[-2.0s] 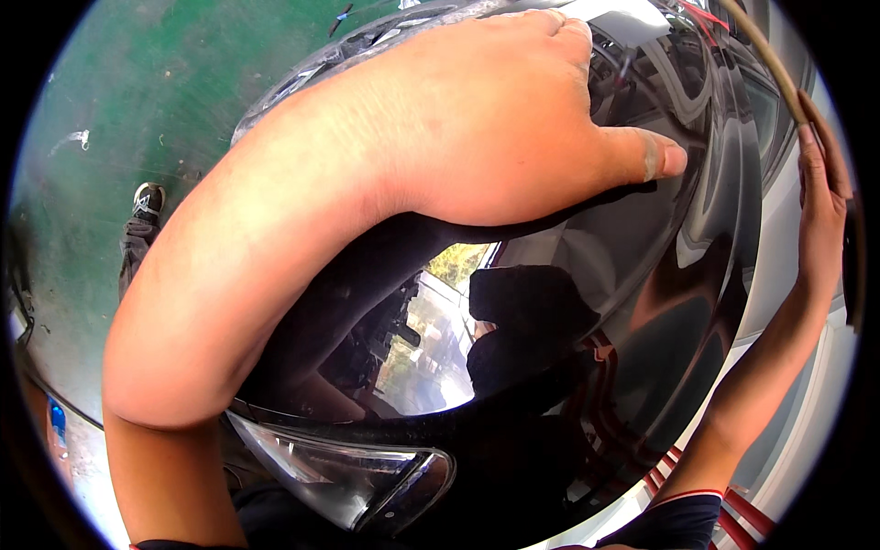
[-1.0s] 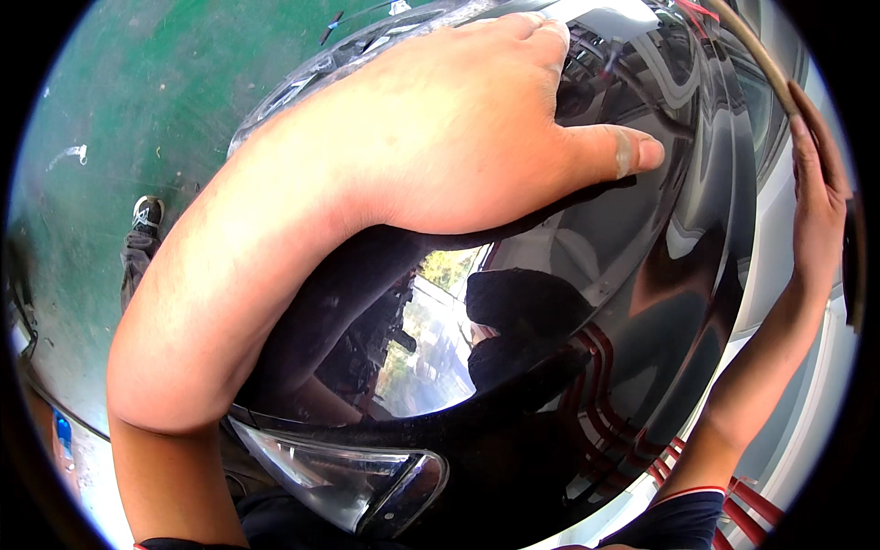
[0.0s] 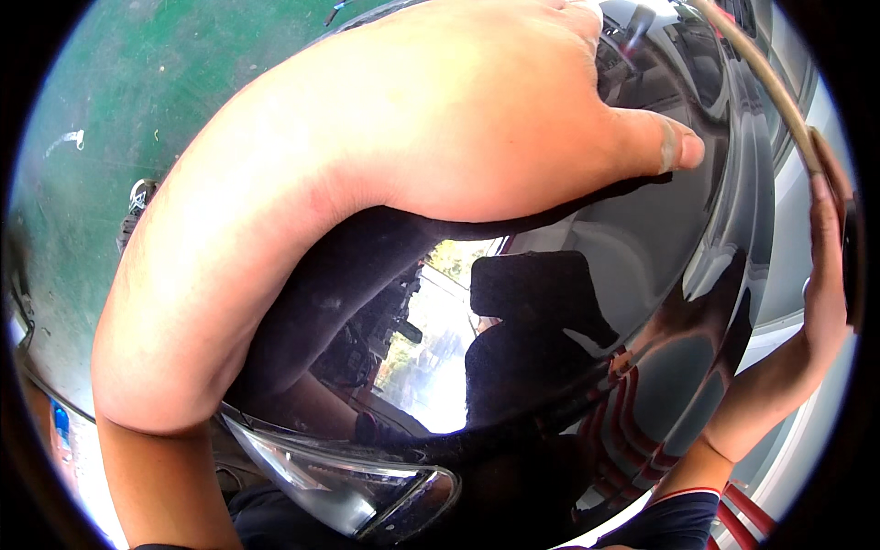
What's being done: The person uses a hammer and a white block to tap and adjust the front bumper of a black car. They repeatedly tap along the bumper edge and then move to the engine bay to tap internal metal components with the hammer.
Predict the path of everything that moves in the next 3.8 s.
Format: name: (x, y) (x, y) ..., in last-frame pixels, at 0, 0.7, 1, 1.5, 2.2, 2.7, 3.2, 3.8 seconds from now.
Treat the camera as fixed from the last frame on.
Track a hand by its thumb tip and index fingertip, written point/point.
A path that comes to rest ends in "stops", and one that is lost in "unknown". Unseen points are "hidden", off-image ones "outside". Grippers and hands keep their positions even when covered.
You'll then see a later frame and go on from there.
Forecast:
wooden-handled hammer with red and white head: (760, 69) (770, 55) hidden (773, 67) (763, 63) (781, 67) (773, 64) (745, 69)
left hand: (698, 162)/(626, 52) (688, 146)/(624, 54) (697, 139)/(632, 53) (691, 123)/(620, 51) (617, 109)/(573, 44) (638, 122)/(561, 49) (620, 128)/(570, 33) (607, 155)/(558, 45)
right hand: (837, 210)/(834, 171) (836, 204)/(829, 170) (841, 213)/(837, 180) (832, 206)/(828, 167) (818, 175)/(817, 135) (816, 173)/(814, 130) (808, 163)/(808, 126) (772, 152)/(773, 125)

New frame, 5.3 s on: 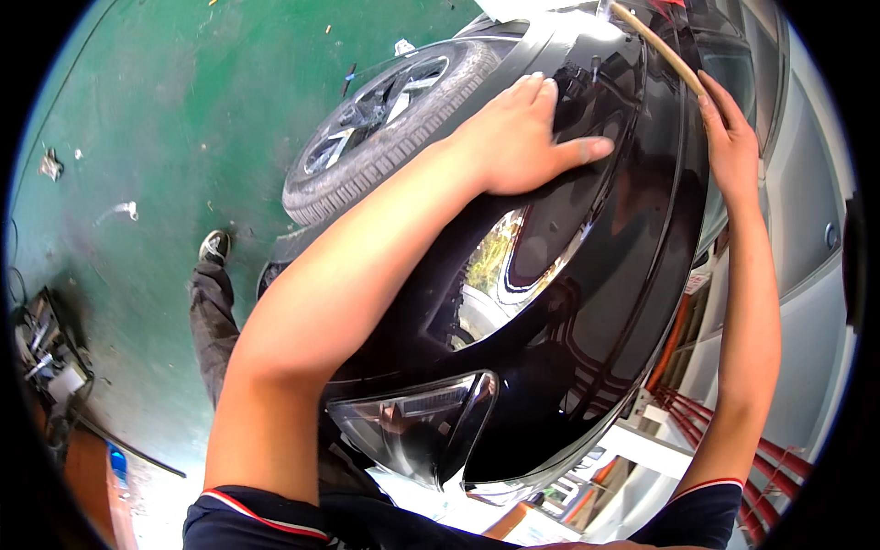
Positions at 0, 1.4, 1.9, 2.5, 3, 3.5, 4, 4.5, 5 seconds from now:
wooden-handled hammer with red and white head: (660, 48) (650, 11) (635, 22) (642, 14) (650, 17) (648, 39) (681, 45) (690, 65) (678, 92)
left hand: (601, 155)/(540, 81) (255, 325)/(280, 317) (256, 323)/(278, 318) (256, 317)/(277, 314) (256, 314)/(277, 312) (257, 316)/(278, 315) (259, 320)/(278, 319) (261, 334)/(280, 331) (260, 334)/(278, 330)
right hand: (705, 103)/(703, 81) (688, 64)/(685, 42) (683, 63)/(679, 41) (683, 62)/(681, 39) (693, 66)/(692, 44) (700, 75)/(698, 53) (719, 87)/(715, 62) (726, 111)/(722, 82) (727, 168)/(723, 130)

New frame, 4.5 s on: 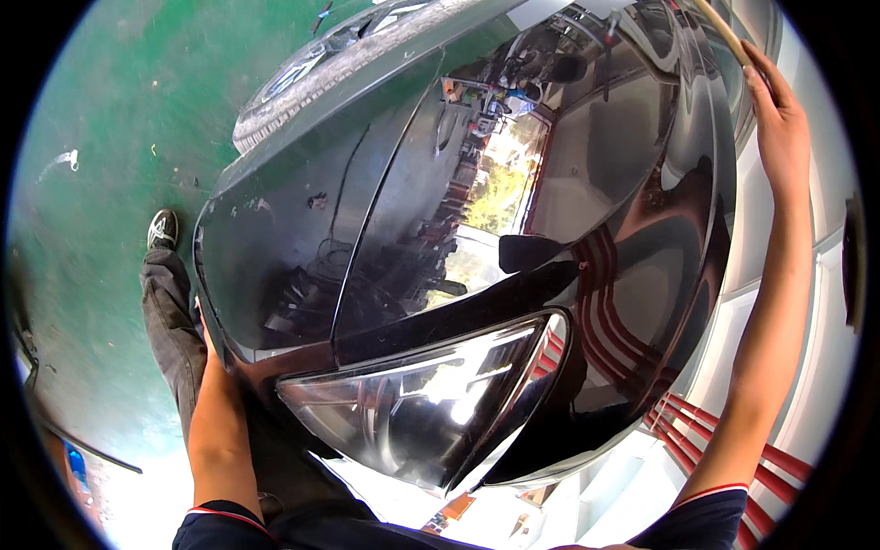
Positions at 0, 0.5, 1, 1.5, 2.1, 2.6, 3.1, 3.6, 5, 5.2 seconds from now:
wooden-handled hammer with red and white head: (719, 25) (715, 39) (717, 40) (683, 7) (733, 139) (720, 147) (712, 143) (692, 161) (684, 165) (682, 167)
left hand: (205, 300)/(227, 297) (204, 301)/(225, 297) (205, 303)/(227, 299) (170, 281)/(186, 285) (582, 134)/(596, 67) (609, 6)/(579, 22) (595, 47)/(563, 17) (558, 90)/(525, 35) (476, 198)/(468, 90) (549, 94)/(508, 40)
right hand: (751, 70)/(746, 46) (760, 114)/(754, 82) (764, 125)/(760, 86) (753, 74)/(747, 47) (714, 203)/(719, 197) (692, 164)/(702, 167) (690, 166)/(692, 166) (686, 222)/(692, 221) (684, 232)/(683, 228) (682, 236)/(685, 233)

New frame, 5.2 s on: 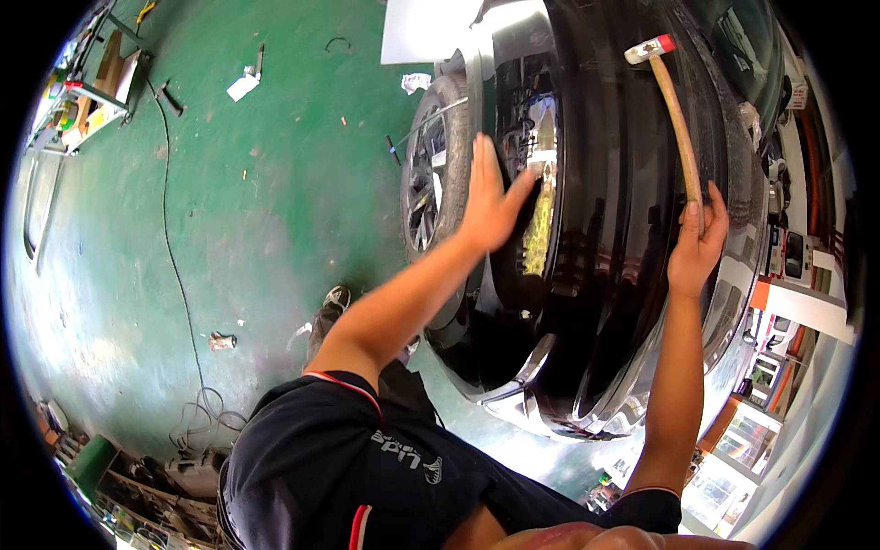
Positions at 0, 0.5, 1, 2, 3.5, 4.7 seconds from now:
wooden-handled hammer with red and white head: (675, 117) (674, 125) (673, 117) (673, 148) (275, 331) (289, 174)
white reflector board with suction mount: (424, 30) (424, 30) (424, 30) (354, 85) (152, 170) (234, 22)
left hand: (528, 178)/(480, 141) (528, 30)/(487, 31) (499, 331)/(482, 267) (339, 65)/(335, 70) (137, 192)/(141, 191) (209, 42)/(206, 40)
right hand: (693, 204)/(707, 185) (687, 200)/(703, 181) (690, 198)/(704, 179) (685, 226)/(703, 214) (272, 340)/(263, 342) (276, 179)/(265, 181)

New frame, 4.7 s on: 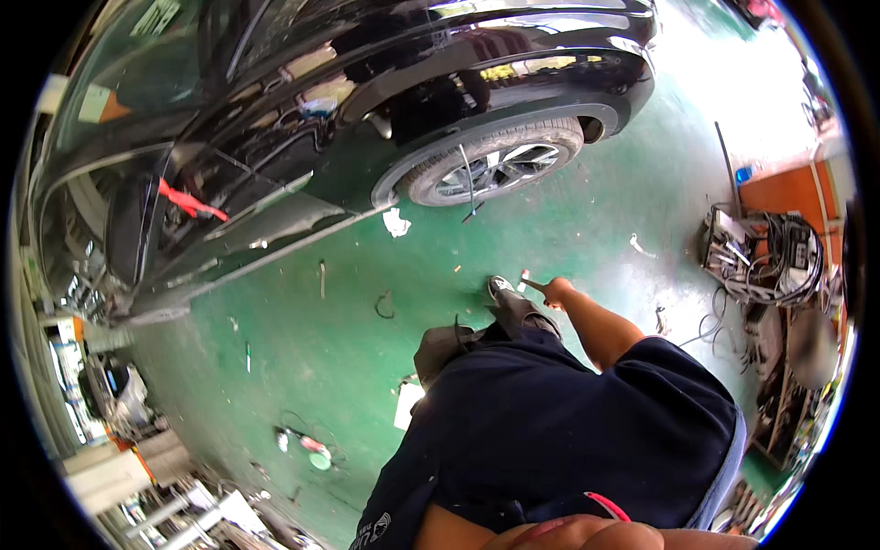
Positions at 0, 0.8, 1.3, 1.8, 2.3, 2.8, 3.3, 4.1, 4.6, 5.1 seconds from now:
wooden-handled hammer with red and white head: (535, 285) (497, 322) (473, 343) (354, 270) (386, 289) (378, 308) (391, 298) (400, 290) (435, 288) (511, 351)
white reflector board with suction mount: (408, 404) (309, 334) (279, 303) (289, 339) (308, 342) (323, 338) (329, 336) (337, 335) (346, 327) (316, 325)
left hand: (428, 422)/(426, 426) (306, 352)/(303, 353) (278, 313)/(280, 308) (276, 338)/(278, 335) (287, 339)/(288, 339) (297, 326)/(296, 324) (305, 323)/(301, 323) (312, 322)/(307, 322) (316, 323)/(310, 324) (299, 343)/(298, 337)
right hand: (542, 295)/(546, 304) (457, 390)/(456, 396) (469, 355)/(473, 351) (367, 293)/(362, 293) (381, 295)/(367, 298) (383, 323)/(378, 315) (391, 324)/(387, 316) (403, 318)/(398, 310) (428, 299)/(422, 300) (490, 368)/(495, 365)

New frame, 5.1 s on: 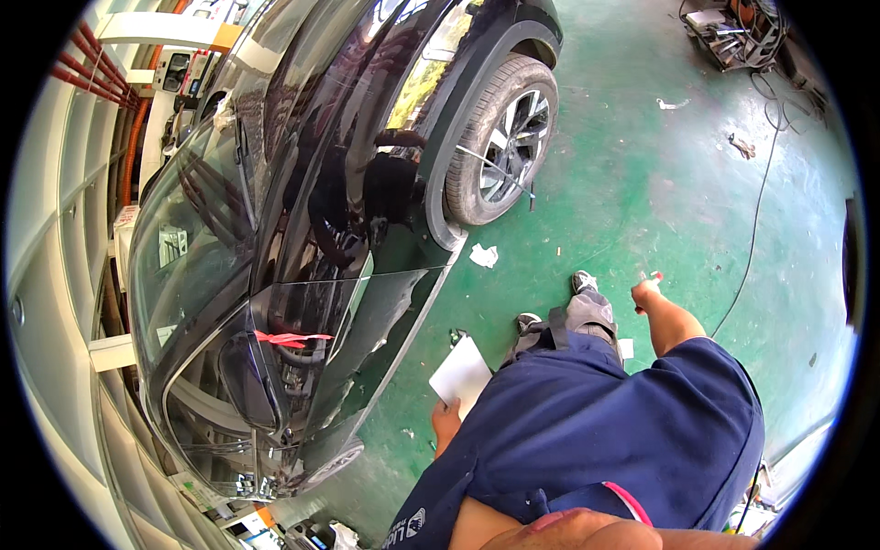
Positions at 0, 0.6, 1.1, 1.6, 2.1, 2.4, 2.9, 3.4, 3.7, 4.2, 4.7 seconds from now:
wooden-handled hammer with red and white head: (646, 280) (525, 172) (269, 548) (224, 511) (195, 482) (165, 516) outside outside (390, 539) (500, 466) (513, 519)
white reflector board with suction mount: (461, 374) (486, 408) (491, 420) (540, 452) (624, 418) (623, 419) (622, 419) (638, 412) (630, 394) (607, 425) (638, 538)
left hand: (457, 400)/(454, 396) (497, 427)/(494, 425) (498, 432)/(497, 433) (548, 459)/(548, 462) (625, 418)/(628, 416) (601, 436)/(602, 435) (631, 412)/(634, 414) (646, 405)/(650, 404) (633, 393)/(641, 386) (609, 424)/(616, 416) (645, 536)/(651, 534)
right hand: (640, 309)/(643, 304) (568, 226)/(553, 195) outside/(222, 544) (225, 547)/(222, 540) (207, 485)/(206, 484) (209, 521)/(207, 519) outside outside (414, 537)/(413, 538) (493, 456)/(491, 454) (508, 509)/(507, 509)

